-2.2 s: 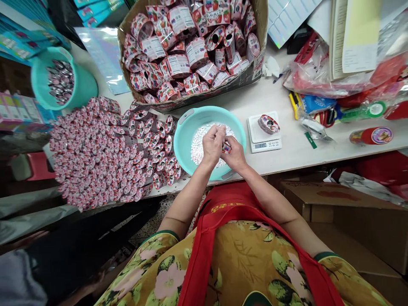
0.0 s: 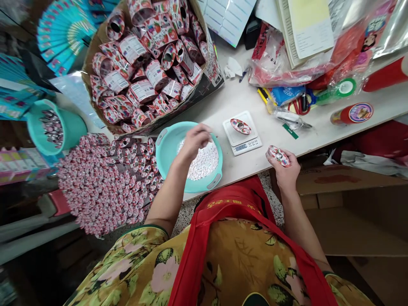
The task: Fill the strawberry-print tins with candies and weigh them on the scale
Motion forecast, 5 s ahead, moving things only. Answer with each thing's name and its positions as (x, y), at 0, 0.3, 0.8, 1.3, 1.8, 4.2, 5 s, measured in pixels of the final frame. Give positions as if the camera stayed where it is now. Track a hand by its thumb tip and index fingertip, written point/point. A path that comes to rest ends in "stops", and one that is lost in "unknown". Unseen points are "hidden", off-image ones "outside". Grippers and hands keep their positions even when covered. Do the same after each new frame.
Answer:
strawberry-print tin: (279, 156) (276, 154) (275, 155) (281, 155) (282, 152) (245, 130) (245, 130)
left hand: (209, 136)/(210, 134) (192, 171)/(191, 170) (198, 161)/(197, 161) (236, 127)/(243, 124) (238, 124)/(237, 126) unknown
right hand: (270, 158)/(279, 151) (266, 157)/(277, 149) (264, 159)/(275, 151) (272, 157)/(281, 150) (273, 155)/(283, 147) (264, 159)/(271, 154) (265, 149)/(268, 145)

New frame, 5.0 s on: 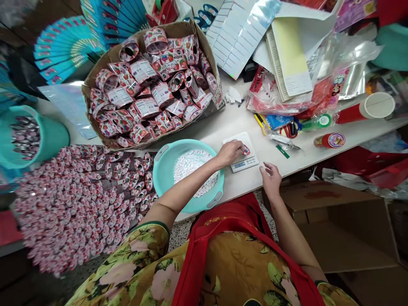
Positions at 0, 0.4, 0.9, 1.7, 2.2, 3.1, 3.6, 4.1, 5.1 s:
strawberry-print tin: (244, 150) (244, 150) (241, 144) (159, 165) (150, 168) stops
strawberry-print tin: hidden hidden hidden hidden hidden hidden (194, 91) (210, 156) (200, 172)
teal basin of white candies: (189, 175) (189, 175) (189, 175) (203, 173) (197, 171) (187, 170) stops
handful of white candies: hidden hidden hidden hidden hidden (202, 178) (190, 173) (180, 176) (184, 174)
left hand: (241, 151)/(244, 152) (240, 145)/(245, 143) (235, 149)/(239, 151) (159, 166)/(161, 169) (180, 176)/(183, 173) (203, 169)/(205, 169) (185, 164)/(189, 166) (174, 161)/(182, 170) (171, 156)/(179, 166)
right hand: (261, 167)/(263, 163) (263, 166)/(264, 162) (247, 169)/(251, 163) (233, 181)/(238, 172) (224, 183)/(227, 172) (212, 154)/(218, 141) (182, 80)/(190, 80) (200, 166)/(202, 152) (193, 180)/(194, 173)

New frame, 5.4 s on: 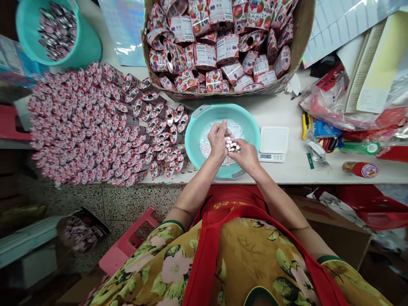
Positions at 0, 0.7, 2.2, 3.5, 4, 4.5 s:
strawberry-print tin: (233, 147) (240, 149) (278, 143) (260, 146) (249, 145) (251, 144)
left hand: (227, 118)/(226, 132) (238, 116)/(236, 133) (225, 148)/(224, 148) (244, 129)/(253, 137) (239, 143)/(237, 136) (245, 145)/(251, 145)
right hand: (229, 152)/(230, 144) (233, 153)/(234, 146) (301, 159)/(303, 156) (256, 159)/(262, 147) (245, 157)/(251, 144) (240, 154)/(245, 141)

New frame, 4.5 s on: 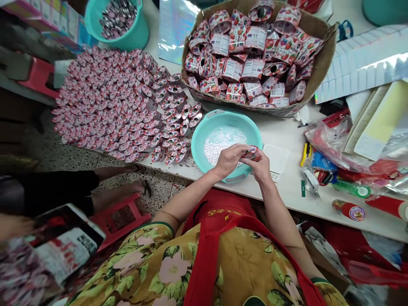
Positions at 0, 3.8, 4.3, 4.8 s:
right hand: (239, 159)/(246, 150) outside unknown

